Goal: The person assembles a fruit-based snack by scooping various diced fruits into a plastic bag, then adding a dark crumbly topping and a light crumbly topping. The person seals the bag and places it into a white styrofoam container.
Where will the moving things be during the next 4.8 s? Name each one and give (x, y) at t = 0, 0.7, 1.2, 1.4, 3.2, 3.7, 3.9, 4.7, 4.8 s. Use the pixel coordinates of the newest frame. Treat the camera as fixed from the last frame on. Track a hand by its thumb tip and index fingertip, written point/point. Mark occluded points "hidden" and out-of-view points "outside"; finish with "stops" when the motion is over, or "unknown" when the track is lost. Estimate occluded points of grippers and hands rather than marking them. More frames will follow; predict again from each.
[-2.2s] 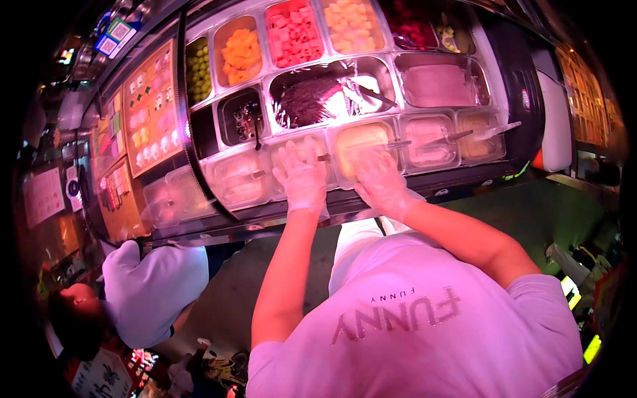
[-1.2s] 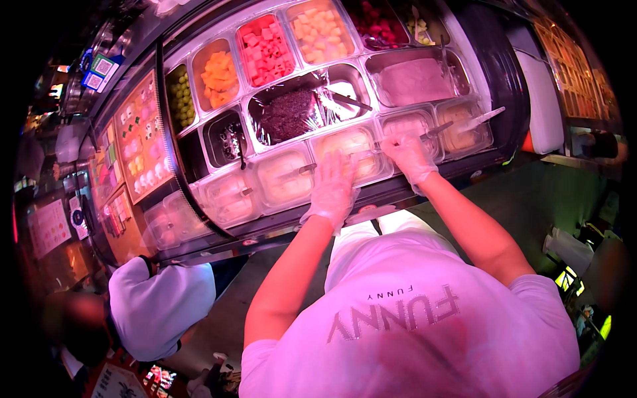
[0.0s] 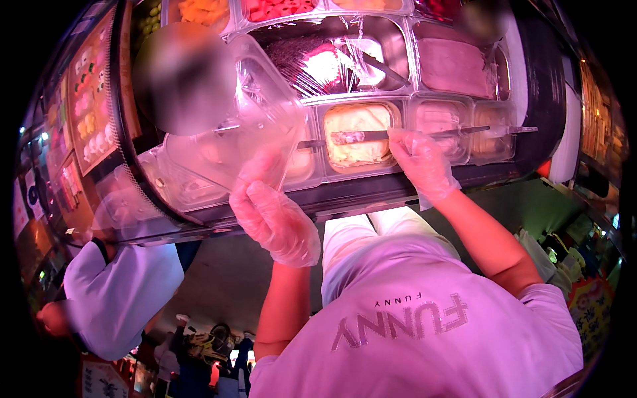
clear plastic lid: (237, 119) (222, 132) (273, 115) (274, 122) hidden hidden hidden hidden hidden
left hand: (254, 192)/(256, 169) (241, 193)/(244, 168) (267, 185)/(258, 166) (261, 175)/(265, 151) (515, 16)/outside unknown
right hand: (394, 146)/(396, 140) (389, 142)/(388, 130) (388, 162)/(401, 165) (425, 165)/(430, 166) unknown

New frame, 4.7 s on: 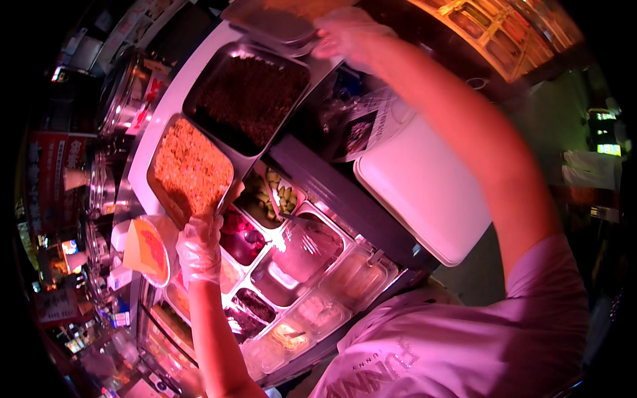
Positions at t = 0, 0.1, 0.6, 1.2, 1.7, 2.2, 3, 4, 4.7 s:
metal tray of light crumbs: (190, 169) (191, 163) (187, 175) (196, 163) (190, 184) stops
left hand: (217, 220)/(211, 215) (215, 218)/(209, 219) (214, 223)/(206, 229) (220, 216)/(219, 214) (246, 229)/(233, 196) (342, 362)/(352, 364) outside (204, 393)/(197, 393) (189, 394)/(182, 392)
right hand: (310, 20)/(321, 33) (299, 29)/(308, 35) (285, 53)/(287, 48) (353, 38)/(353, 42) (370, 52)/(375, 55) (326, 296)/(339, 299) outside (169, 372)/(164, 367) (155, 368)/(149, 359)

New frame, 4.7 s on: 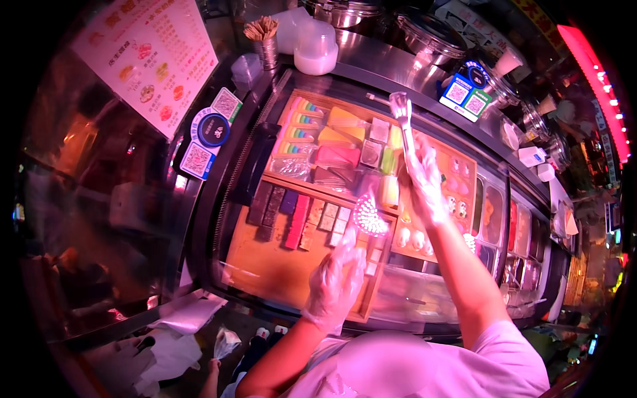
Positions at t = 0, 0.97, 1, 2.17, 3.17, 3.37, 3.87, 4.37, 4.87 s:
metal tongs: (404, 127) (416, 231) (416, 231) (518, 341) (523, 331) (513, 330) (491, 328) stops
small wooden stick: hidden hidden hidden (474, 362) (520, 329) (513, 319) (516, 317) (505, 314) (505, 313)
left hand: (357, 261)/(352, 240) (276, 34)/(266, 27) (276, 35)/(267, 29) (470, 368)/(481, 360) (517, 336)/(514, 341) (507, 333)/(504, 335) (486, 326)/(485, 331) stops
right hand: (414, 157)/(415, 140) (411, 271)/(402, 256) (411, 271)/(402, 257) (496, 349)/(490, 350) (519, 336)/(519, 331) (514, 324)/(513, 318) (512, 311)/(512, 306) (502, 307)/(504, 306) (502, 306)/(503, 304)

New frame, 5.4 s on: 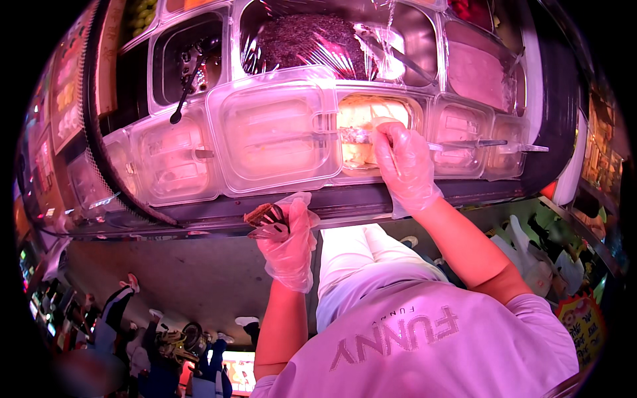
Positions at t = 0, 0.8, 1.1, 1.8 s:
metal tongs: (269, 223) (262, 192) (197, 128) (189, 119)
small wooden stick: (392, 157) (430, 189) (495, 217) (485, 245)
left hand: (298, 203)/(300, 207) (287, 189)/(296, 195) (220, 137)/(203, 139) (229, 142)/(216, 145)
right hand: (379, 137)/(382, 132) (417, 167)/(420, 162) (496, 224)/(486, 209) (506, 257)/(490, 246)

